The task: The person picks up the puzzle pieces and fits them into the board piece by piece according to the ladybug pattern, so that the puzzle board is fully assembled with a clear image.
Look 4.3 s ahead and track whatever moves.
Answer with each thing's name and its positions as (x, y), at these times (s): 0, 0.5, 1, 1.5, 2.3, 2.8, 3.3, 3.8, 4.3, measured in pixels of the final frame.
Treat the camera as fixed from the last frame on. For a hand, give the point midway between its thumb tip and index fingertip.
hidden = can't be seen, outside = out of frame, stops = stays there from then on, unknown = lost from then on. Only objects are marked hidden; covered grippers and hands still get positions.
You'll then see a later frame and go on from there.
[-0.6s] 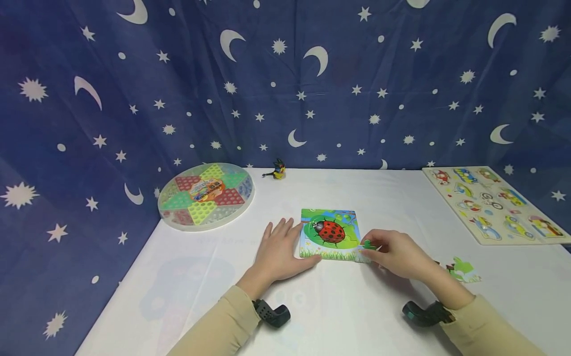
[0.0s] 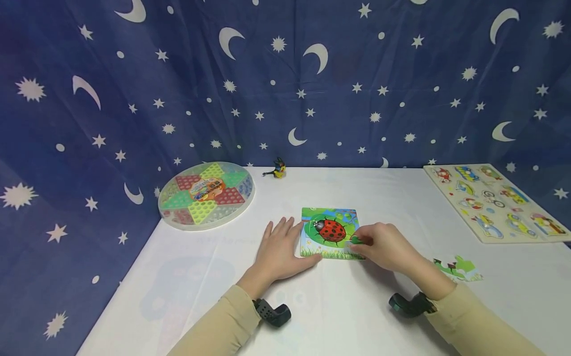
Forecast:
green and pale blue puzzle piece: (353, 244) (347, 243) (344, 243) (338, 243) (327, 243) (320, 242) (315, 241) stops
right hand: (352, 249) (354, 251) (350, 250) (345, 248) (333, 249) (325, 249) (321, 249) (317, 246) (313, 240)

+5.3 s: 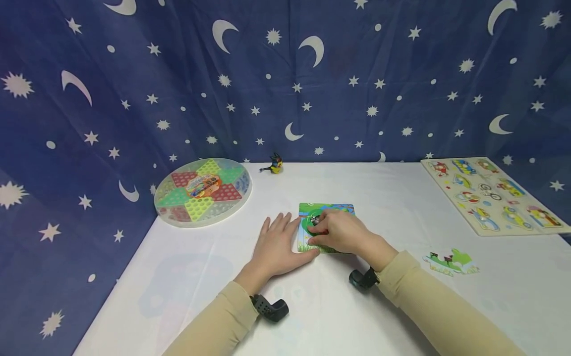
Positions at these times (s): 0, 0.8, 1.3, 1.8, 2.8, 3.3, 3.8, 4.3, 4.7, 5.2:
right hand: (307, 238) (312, 238) (328, 242) (342, 247) (369, 246) (389, 247) (404, 245) (419, 245) (428, 256) (431, 264)

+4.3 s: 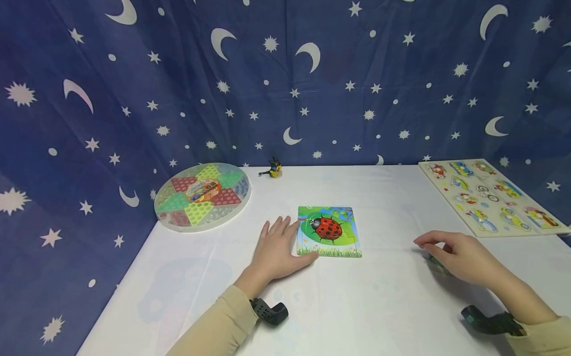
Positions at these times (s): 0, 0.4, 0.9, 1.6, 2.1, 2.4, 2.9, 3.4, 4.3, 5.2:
puzzle piece with ladybug legs: (434, 263) (436, 260) (438, 261) (432, 261) (422, 257) (413, 254) (399, 253) (383, 251) (368, 247) (351, 244)
right hand: (417, 246) (426, 257) (430, 265) (425, 263) (413, 259) (405, 255) (391, 250) (378, 246) (365, 242) (350, 242)

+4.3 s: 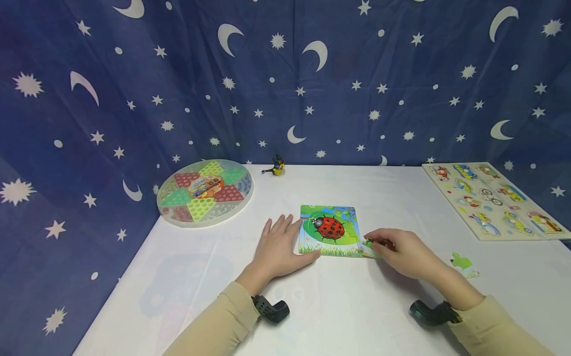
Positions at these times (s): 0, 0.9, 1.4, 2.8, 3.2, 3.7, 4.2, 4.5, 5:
puzzle piece with ladybug legs: (372, 247) (355, 244) (348, 242) (335, 241) (330, 241) stops
right hand: (368, 243) (353, 242) (347, 241) (336, 244) (334, 245) (330, 244) stops

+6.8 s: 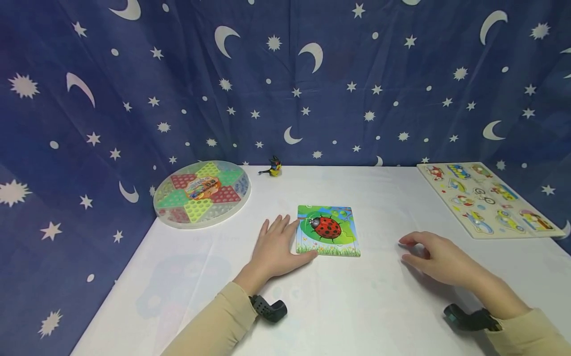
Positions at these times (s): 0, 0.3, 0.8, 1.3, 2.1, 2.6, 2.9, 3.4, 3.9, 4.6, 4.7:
light green puzzle piece: (458, 262) (458, 262) (458, 262) (458, 260) (470, 261) (473, 262) (472, 261) (452, 256) (425, 250) (394, 245) (394, 245)
right hand: (398, 252) (413, 253) (435, 258) (449, 262) (461, 261) (463, 265) (460, 264) (442, 264) (417, 257) (388, 254) (387, 253)

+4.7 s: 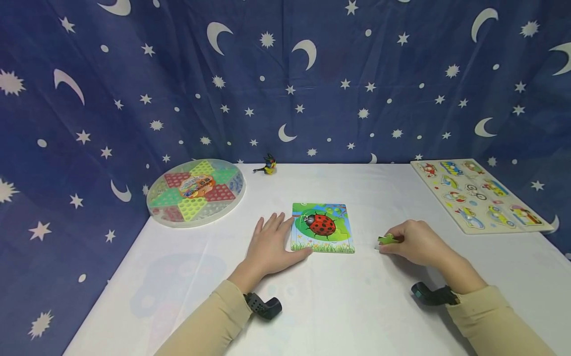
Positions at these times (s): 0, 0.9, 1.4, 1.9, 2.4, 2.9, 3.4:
light green puzzle piece: (386, 241) (377, 240) (372, 238) (359, 234) (348, 236) (342, 236) hidden
right hand: (381, 250) (372, 249) (365, 244) (357, 235) (346, 237) (338, 235) unknown

